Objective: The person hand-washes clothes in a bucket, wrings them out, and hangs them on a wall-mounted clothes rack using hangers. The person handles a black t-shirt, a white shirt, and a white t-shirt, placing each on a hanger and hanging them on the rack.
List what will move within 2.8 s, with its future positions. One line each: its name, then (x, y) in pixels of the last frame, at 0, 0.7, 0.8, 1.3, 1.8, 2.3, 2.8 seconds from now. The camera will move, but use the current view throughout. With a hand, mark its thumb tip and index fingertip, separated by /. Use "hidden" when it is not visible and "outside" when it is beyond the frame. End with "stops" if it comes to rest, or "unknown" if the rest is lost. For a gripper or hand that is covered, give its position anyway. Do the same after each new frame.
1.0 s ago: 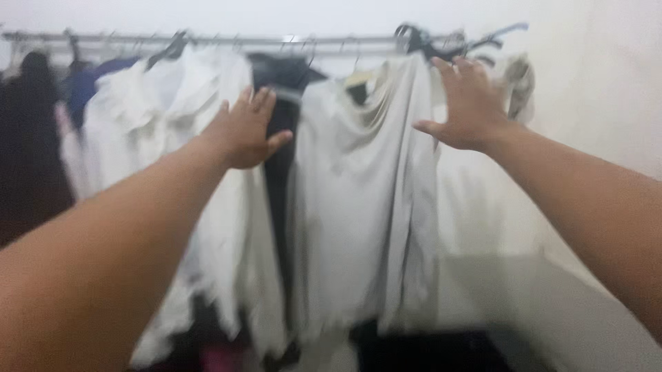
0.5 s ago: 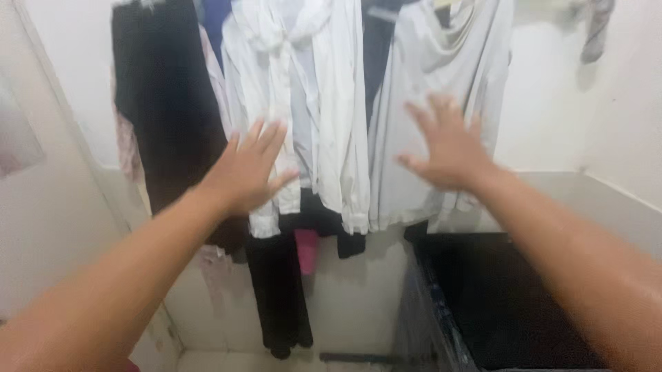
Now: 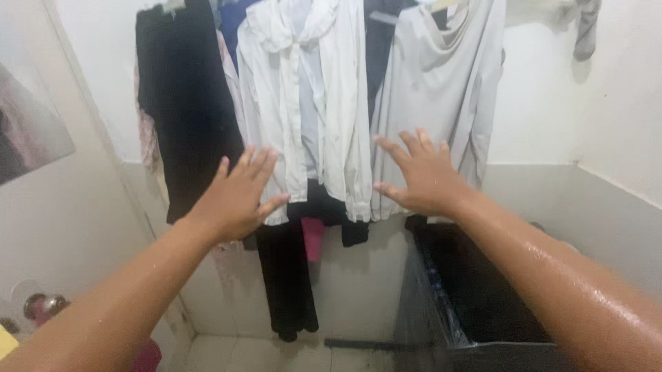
right hand: (376, 187)/(376, 139) (392, 191)/(394, 142) (395, 188)/(396, 141) (395, 191)/(397, 145) (391, 194)/(393, 150) (388, 199)/(388, 153) (393, 197)/(389, 144)

